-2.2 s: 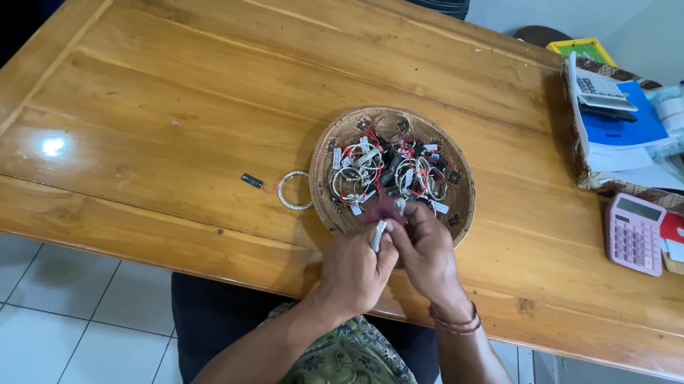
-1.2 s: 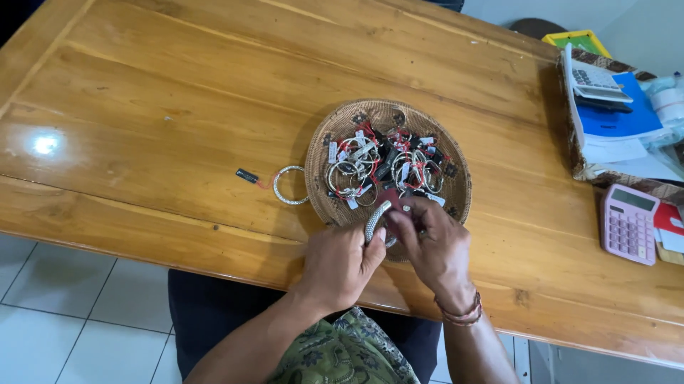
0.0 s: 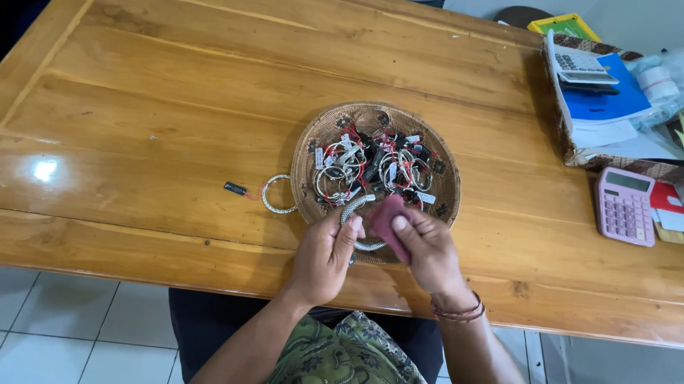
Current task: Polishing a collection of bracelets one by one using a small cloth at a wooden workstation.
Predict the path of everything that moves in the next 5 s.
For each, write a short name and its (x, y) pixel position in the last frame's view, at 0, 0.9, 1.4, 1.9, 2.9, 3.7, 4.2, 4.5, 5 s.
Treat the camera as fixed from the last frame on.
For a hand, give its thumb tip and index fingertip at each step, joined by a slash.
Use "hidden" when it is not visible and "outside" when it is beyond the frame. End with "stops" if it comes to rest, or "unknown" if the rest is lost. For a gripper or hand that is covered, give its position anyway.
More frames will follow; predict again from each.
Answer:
thick woven silver cuff bracelet: (361, 219) (380, 234) (384, 237) (395, 246) (365, 204) (364, 204) (364, 205) (371, 203) (372, 215)
small maroon polishing cloth: (390, 224) (391, 257) (406, 234) (406, 248) (417, 233) (390, 218) (390, 218) (388, 225) (404, 206)
left hand: (353, 220)/(363, 240) (370, 217)/(367, 246) (382, 240)/(365, 244) (403, 250)/(371, 251) (356, 213)/(366, 224) (360, 216)/(370, 229) (363, 218)/(373, 224) (364, 217)/(389, 220) (378, 227)/(387, 232)
right hand: (397, 211)/(390, 230) (403, 239)/(394, 265) (396, 236)/(383, 239) (391, 236)/(398, 261) (413, 239)/(429, 201) (391, 228)/(395, 223) (389, 233)/(386, 228) (387, 237)/(386, 234) (411, 210)/(401, 235)

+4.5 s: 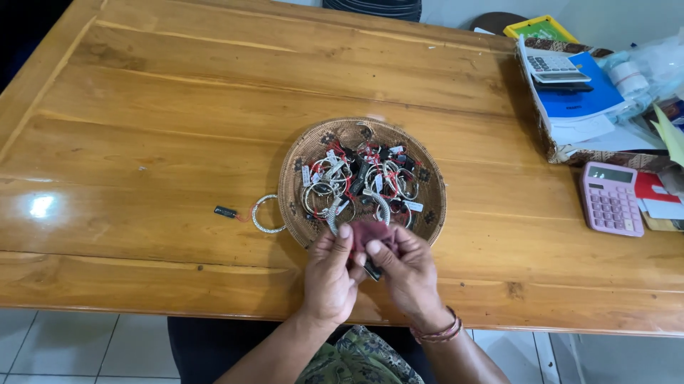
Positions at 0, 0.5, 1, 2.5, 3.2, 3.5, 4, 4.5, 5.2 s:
thick woven silver cuff bracelet: (353, 214) (355, 226) (364, 217) (360, 214) (355, 230) (352, 229) (357, 236) (359, 237) (366, 238)
small maroon polishing cloth: (371, 235) (386, 215) (395, 213) (372, 234) (385, 225) (382, 232) (383, 233) (390, 252) (399, 254)
left hand: (347, 229)/(372, 230) (361, 238)/(371, 242) (341, 230)/(342, 214) (370, 251)/(363, 253) (378, 255)/(370, 262) (370, 254)/(370, 255) (378, 262)/(369, 260) (372, 264)/(371, 259) (371, 263)/(370, 256)
right hand: (371, 246)/(370, 244) (393, 218)/(385, 244) (395, 219)/(389, 224) (368, 244)/(363, 232) (379, 225)/(367, 211) (377, 236)/(387, 253) (384, 220)/(362, 219) (388, 238)/(375, 227) (404, 238)/(389, 228)

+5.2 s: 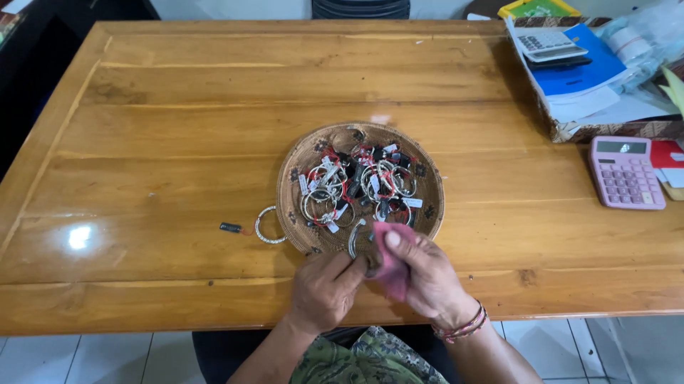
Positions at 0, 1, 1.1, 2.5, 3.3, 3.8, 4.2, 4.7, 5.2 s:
thick woven silver cuff bracelet: (359, 243) (351, 266) (355, 259) (357, 256) (355, 276) (347, 275) (344, 267) (353, 279) (352, 271)
small maroon polishing cloth: (391, 256) (372, 279) (376, 266) (389, 250) (364, 239) (358, 253) (358, 274) (357, 290) (360, 290)
left hand: (366, 268)/(365, 261) (355, 274)/(361, 287) (354, 274)/(351, 292) (340, 254)/(355, 279) (345, 252)/(355, 281) (335, 253)/(348, 281) (336, 258)/(346, 282) (349, 265)/(351, 291) (337, 263)/(329, 288)
right hand: (394, 240)/(379, 231) (361, 261)/(348, 246) (374, 253)/(363, 240) (379, 237)/(370, 226) (355, 252)/(372, 254) (348, 254)/(372, 223) (356, 254)/(347, 237) (360, 268)/(367, 283) (369, 268)/(371, 287)

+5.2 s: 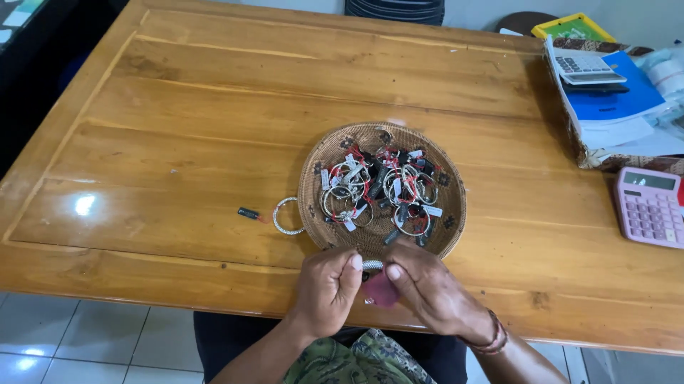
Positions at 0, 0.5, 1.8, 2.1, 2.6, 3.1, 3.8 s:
thick woven silver cuff bracelet: (373, 269) (372, 270) (381, 288) (373, 274) (375, 268) (372, 271) (378, 268)
small maroon polishing cloth: (381, 289) (374, 291) (388, 312) (384, 290) (378, 290) (379, 286) (387, 287)
left hand: (358, 259)/(345, 284) (359, 276)/(354, 290) (371, 280)/(353, 302) (359, 262)/(350, 296) (361, 260)/(356, 293) (346, 267)/(351, 292) (358, 265)/(357, 286)
right hand: (393, 268)/(390, 288) (383, 271)/(377, 283) (399, 291)/(397, 299) (387, 274)/(391, 270) (389, 275)/(390, 270) (396, 270)/(382, 278) (404, 263)/(392, 289)

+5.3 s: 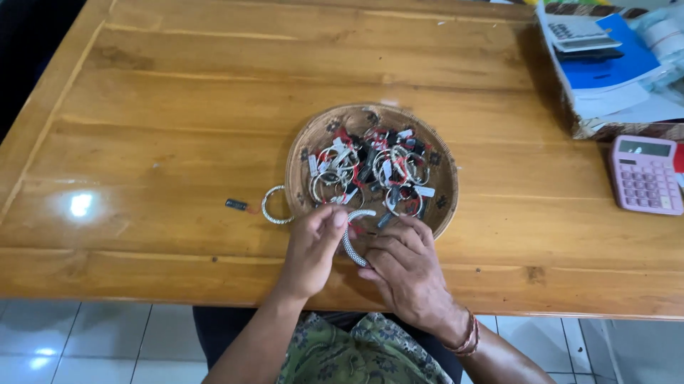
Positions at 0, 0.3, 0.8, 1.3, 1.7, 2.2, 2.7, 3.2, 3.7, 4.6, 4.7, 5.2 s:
thick woven silver cuff bracelet: (357, 237) (353, 235) (358, 230) (362, 228) (370, 232) (367, 240) (365, 243) (365, 240) (357, 243) (367, 246) (372, 240) (365, 228)
small maroon polishing cloth: hidden (374, 234) (375, 225) (376, 239) (383, 228) (378, 240) (383, 230) (380, 270) (391, 208) (438, 220) (489, 193) (384, 253)
left hand: (342, 218)/(351, 238) (343, 215)/(345, 235) (355, 242)/(358, 243) (359, 257)/(364, 255) (370, 264)/(370, 259) (366, 260)/(358, 274) (360, 257)/(353, 272) (355, 266)/(360, 272) (339, 252)/(353, 262) (348, 249)/(365, 256) (347, 251)/(364, 257) (342, 244)/(361, 253)
right hand: (358, 271)/(364, 256) (361, 268)/(362, 241) (380, 243)/(369, 234) (377, 244)/(376, 226) (379, 226)/(373, 235) (382, 223)/(386, 223) (383, 219)/(394, 234) (371, 254)/(374, 212) (430, 206)/(424, 204) (471, 224)/(460, 230) (531, 193)/(494, 193) (394, 256)/(405, 257)

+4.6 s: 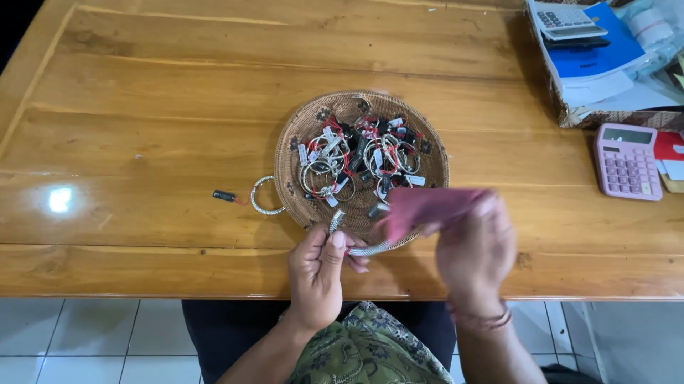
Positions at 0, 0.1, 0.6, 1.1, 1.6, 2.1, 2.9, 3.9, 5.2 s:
thick woven silver cuff bracelet: (357, 235) (362, 228) (355, 216) (355, 220) (360, 243) (362, 239) (371, 245) (384, 246) (383, 234)
small maroon polishing cloth: (427, 208) (477, 180) (374, 241) (366, 249) (386, 228) (384, 229) (392, 234) (405, 222) (388, 221)
left hand: (338, 237)/(355, 245) (337, 239)/(354, 245) (332, 233)/(351, 241) (339, 244)/(353, 256) (349, 245)/(367, 252) (348, 240)/(358, 253) (356, 242)/(363, 254) (386, 255)/(369, 257) (378, 260)/(371, 250)
right hand: (460, 211)/(450, 217) (519, 179)/(483, 179) (384, 244)/(395, 244) (378, 237)/(375, 231) (407, 219)/(402, 255) (400, 225)/(381, 222) (385, 227)/(381, 238) (400, 215)/(381, 220) (386, 215)/(379, 228)

